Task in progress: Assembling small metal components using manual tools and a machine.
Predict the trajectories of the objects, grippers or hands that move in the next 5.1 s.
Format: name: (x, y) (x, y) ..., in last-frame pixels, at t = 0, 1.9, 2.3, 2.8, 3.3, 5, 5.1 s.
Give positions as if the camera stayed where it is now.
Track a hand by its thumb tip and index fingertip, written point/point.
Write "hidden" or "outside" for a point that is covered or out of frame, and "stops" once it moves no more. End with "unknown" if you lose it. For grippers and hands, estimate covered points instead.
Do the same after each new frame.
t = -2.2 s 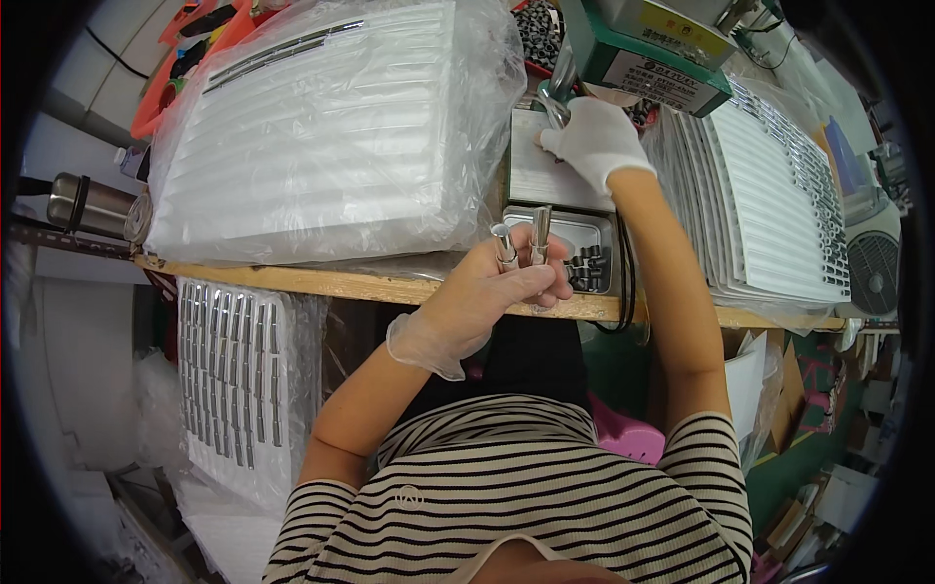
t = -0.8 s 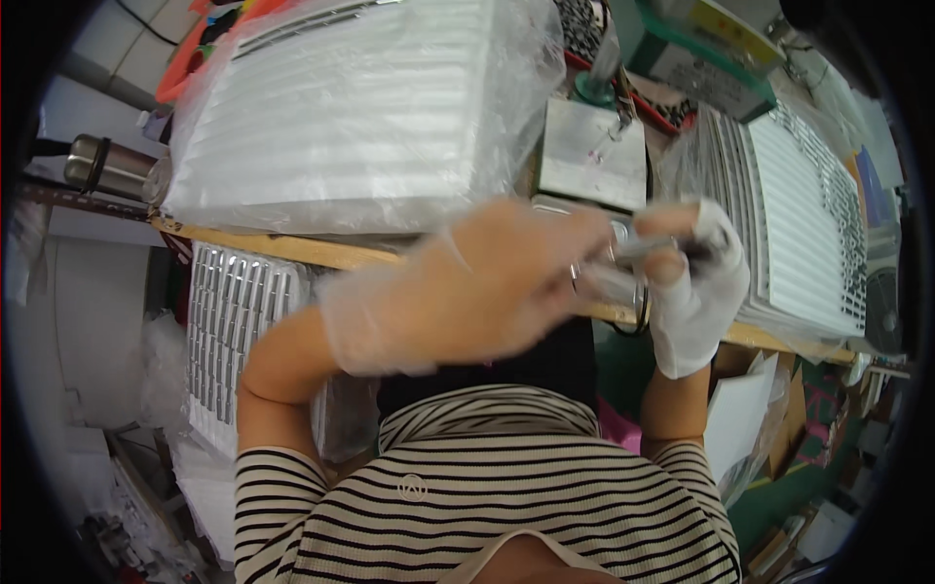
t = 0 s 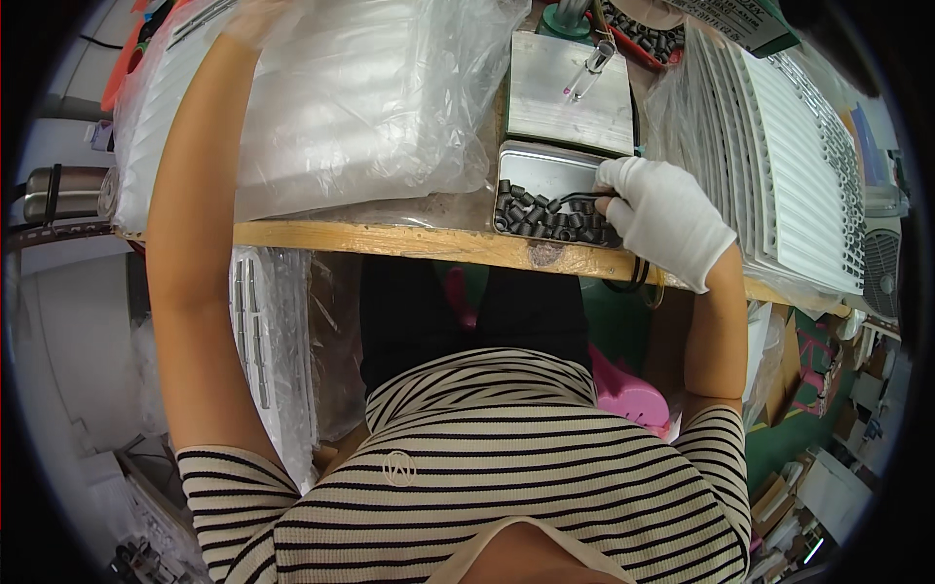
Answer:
curved metal tweezers: (587, 196) hidden (729, 222) (612, 62) (697, 198) (642, 159) (642, 158)
bunch of chrome tubes: hidden (515, 187) (591, 251) (562, 62) (555, 222) (344, 60) (350, 66)
chrome tube: (590, 70) (590, 70) (590, 70) (584, 63) (613, 238) (382, 33) (388, 40)
chrome tube: hidden (588, 204) (632, 211) (602, 74) (592, 76) stops
left hand: outside (565, 218)/(577, 186) (579, 217)/(614, 182) (570, 71)/(562, 55) (595, 284)/(599, 265) (473, 73)/(472, 45) (473, 75)/(467, 50)
right hand: (609, 202)/(612, 194) (834, 169)/(837, 155) (659, 233)/(673, 196) (591, 82)/(607, 67) (640, 239)/(614, 199) (641, 189)/(646, 169) (649, 187)/(655, 169)

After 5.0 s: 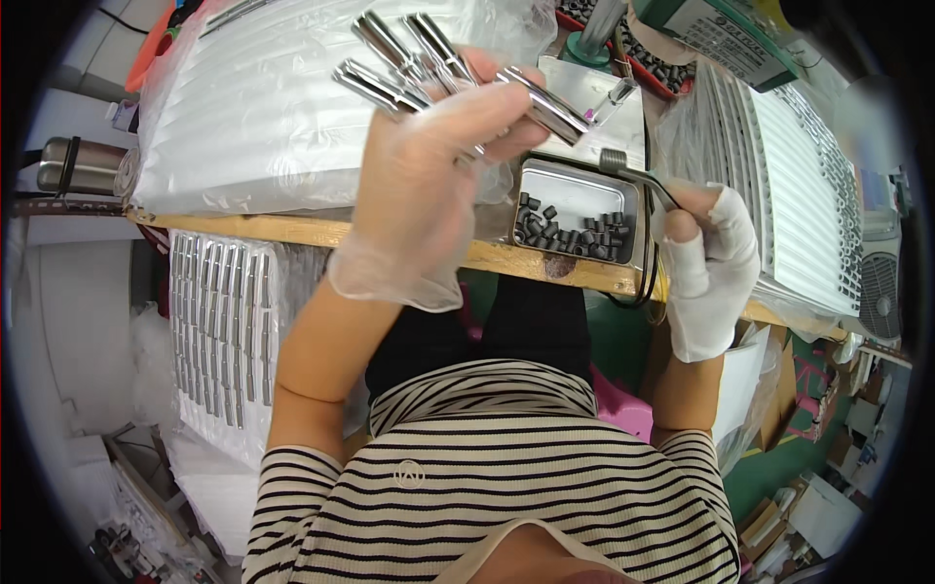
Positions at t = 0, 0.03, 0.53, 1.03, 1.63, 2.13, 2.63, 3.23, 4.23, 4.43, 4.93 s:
curved metal tweezers: (654, 184) (655, 183) (695, 246) (836, 193) (833, 182) (756, 262) (687, 201) hidden (680, 148) (684, 149) (689, 185)
bunch of chrome tubes: (402, 70) (408, 77) (554, 170) (550, 157) (527, 165) (566, 190) (578, 156) (567, 100) (491, 198) (504, 206) (571, 175)
chrome tube: (440, 51) (446, 58) (613, 181) (595, 161) (578, 172) (612, 189) hidden hidden hidden hidden hidden
chrome tube: (609, 102) (609, 102) (609, 102) (609, 102) (609, 102) (609, 102) (609, 102) (607, 84) (584, 184) (579, 207) (580, 164)
chrome tube: (544, 105) (554, 112) (648, 228) (633, 208) (632, 216) (663, 206) (651, 186) (623, 100) (625, 162) (630, 159) (642, 178)
left hand: (518, 97)/(515, 71) (518, 98)/(512, 76) (619, 237)/(619, 206) (600, 215)/(601, 186) (594, 219)/(591, 187) (616, 226)/(608, 202) (618, 196)/(615, 164) (557, 109)/(549, 86) (552, 222)/(531, 211) (559, 250)/(545, 230) (586, 207)/(583, 186)
right hand: (653, 210)/(658, 193) (660, 209)/(666, 193) (722, 258)/(716, 230) (838, 198)/(842, 179) (833, 189)/(835, 173) (706, 237)/(718, 223) (638, 201)/(646, 180) (596, 98)/(605, 92) (647, 147)/(626, 142) (659, 149)/(633, 138) (657, 180)/(649, 166)

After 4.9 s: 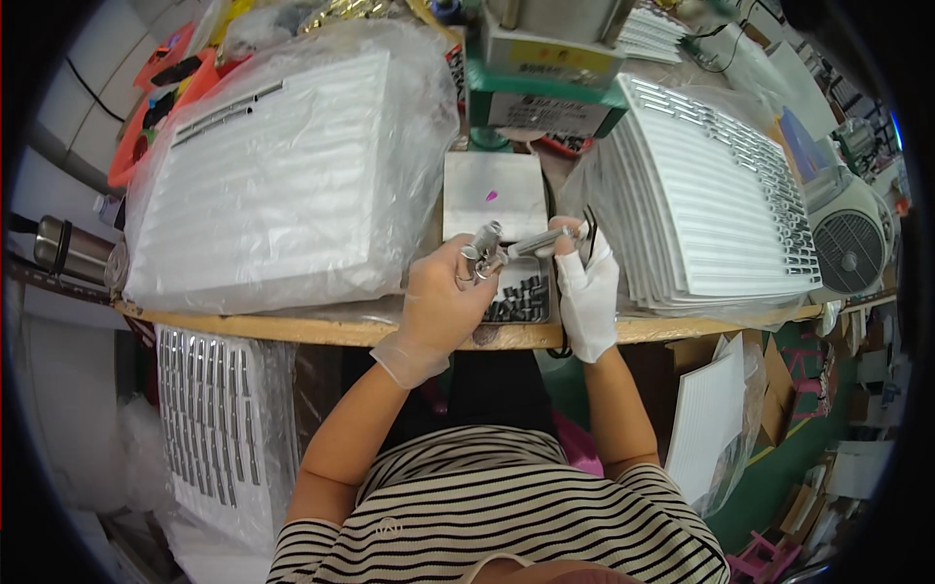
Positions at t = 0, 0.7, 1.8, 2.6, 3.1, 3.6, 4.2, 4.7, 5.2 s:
curved metal tweezers: (590, 234) (605, 243) (558, 230) (573, 272) (558, 296) (554, 327) (548, 350) (508, 358) (486, 362)
bunch of chrome tubes: (481, 253) (515, 260) (451, 240) (487, 296) (460, 328) (445, 363) (445, 376) (221, 445) (175, 476)
chrome tube: (538, 241) (559, 239) (528, 228) (508, 178) stops
left hand: (498, 277)/(493, 260) (498, 275)/(494, 254) (489, 270)/(484, 244) (506, 327)/(515, 313) (494, 380)/(493, 358) (476, 400)/(481, 372) (474, 408)/(477, 388) (231, 446)/(226, 442) (177, 484)/(175, 482)
right hand: (557, 237)/(552, 227) (574, 238)/(573, 227) (514, 246)/(515, 226) (539, 290)/(517, 282) (521, 336)/(507, 315) (497, 367)/(500, 328) (503, 371)/(497, 342) (521, 367)/(494, 374) (471, 362)/(460, 358)

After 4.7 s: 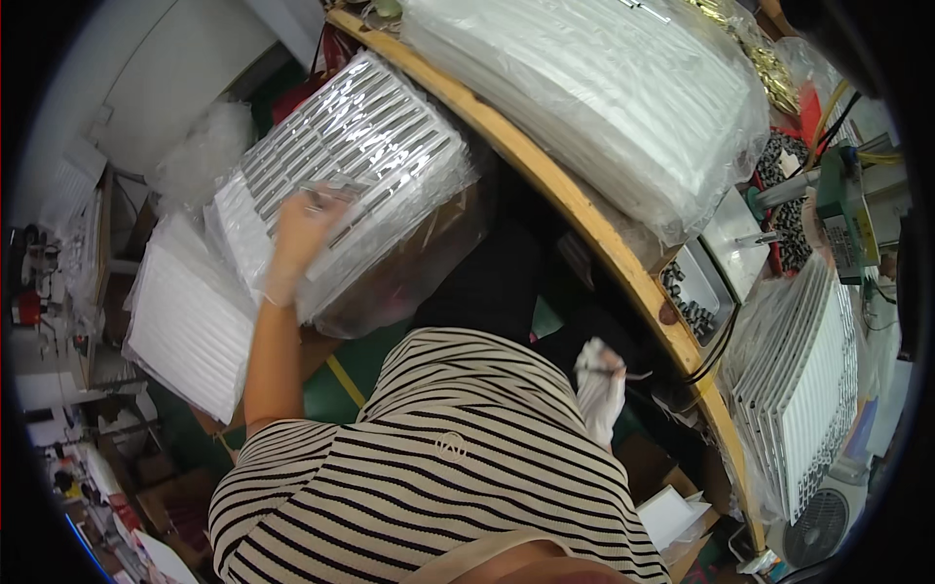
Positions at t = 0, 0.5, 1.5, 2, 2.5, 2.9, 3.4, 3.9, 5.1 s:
curved metal tweezers: (654, 349) (611, 337) (621, 341) (621, 340) (621, 339) (620, 338) (619, 338) (620, 338) (620, 375)
bunch of chrome tubes: (330, 194) (220, 189) (230, 195) (229, 193) (228, 193) (233, 197) (238, 203) (237, 193) (237, 193)
left hand: (342, 203)/(337, 195) (219, 195)/(219, 192) (233, 203)/(235, 195) (232, 198)/(220, 189) (230, 192)/(217, 184) (243, 197)/(242, 192) (243, 208)/(243, 200) (240, 173)/(240, 166) (383, 99)/(367, 72)
right hand: (626, 365)/(601, 352) (608, 328)/(590, 317) (618, 331)/(598, 316) (622, 329)/(600, 316) unknown

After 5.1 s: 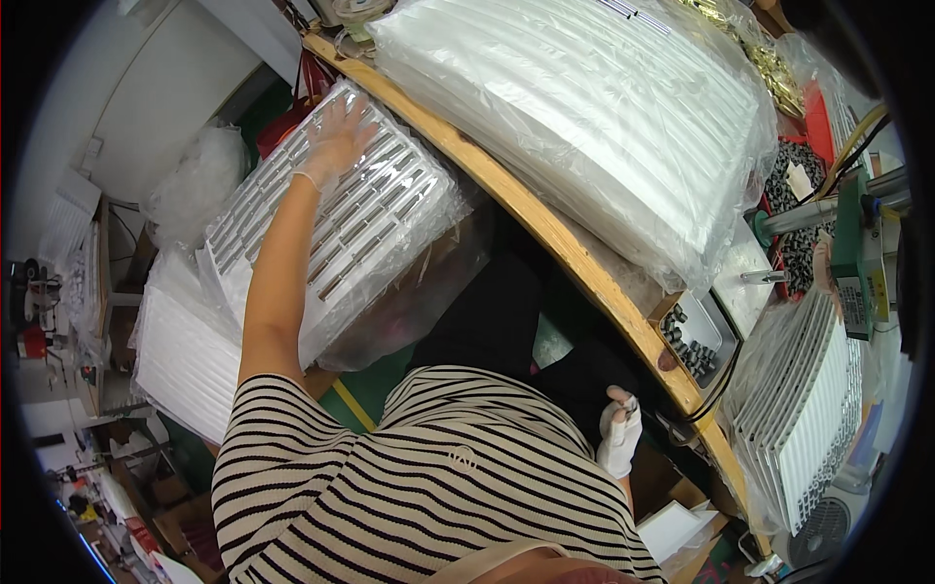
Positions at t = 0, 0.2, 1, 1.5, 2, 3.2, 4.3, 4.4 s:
curved metal tweezers: (622, 407) (609, 407) (602, 377) (720, 368) (691, 327) (850, 380) (787, 323) (787, 316)
chrome tube: hidden hidden hidden hidden (668, 326) (737, 355) (769, 315) (771, 305)
left hand: (371, 127)/(353, 98) (380, 140)/(362, 109) outside (637, 40)/(640, 27) (648, 339)/(674, 324) (712, 354)/(730, 342) (746, 293)/(763, 256) (748, 284)/(765, 249)
right hand: (624, 409)/(608, 394) (599, 413)/(591, 393) (595, 389)/(602, 357) (722, 380)/(730, 370) (698, 343)/(701, 338) (850, 380)/(856, 376) (753, 315)/(758, 307) (757, 305)/(763, 300)

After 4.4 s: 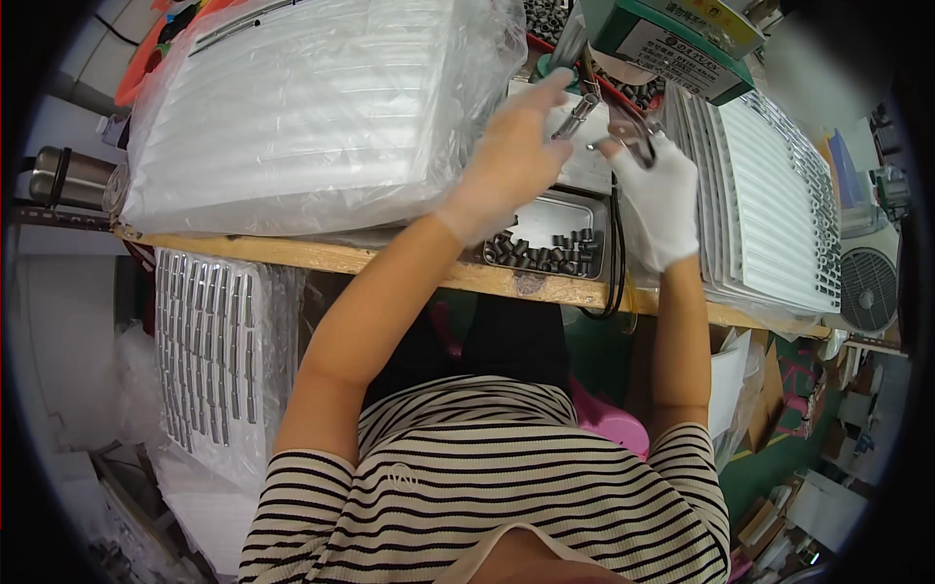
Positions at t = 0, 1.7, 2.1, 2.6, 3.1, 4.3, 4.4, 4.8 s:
curved metal tweezers: (644, 137) (545, 224) (554, 202) (622, 220) (786, 162) (663, 222) (647, 187) (592, 115)
chrome tube: (577, 117) hidden (373, 63) (535, 234) (521, 200) (564, 194) (569, 149) (495, 119)
chrome tube: (608, 143) (577, 121) (577, 121) (577, 121) (577, 121) (577, 121) (577, 121) (520, 101)
chrome tube: hidden hidden (447, 84) (557, 201) (572, 241) (611, 235) (596, 193) (585, 118)
left hand: (568, 141)/(562, 92) outside (425, 99)/(417, 71) (533, 217)/(535, 180) (558, 244)/(572, 222) (584, 251)/(594, 242) (575, 184)/(577, 159) (531, 125)/(527, 109)
right hand: (597, 154)/(605, 141) (566, 238)/(571, 230) (575, 212)/(579, 212) (647, 235)/(649, 222) (760, 163)/(760, 150) (605, 249)/(601, 217) (598, 192)/(604, 173) (579, 126)/(590, 118)

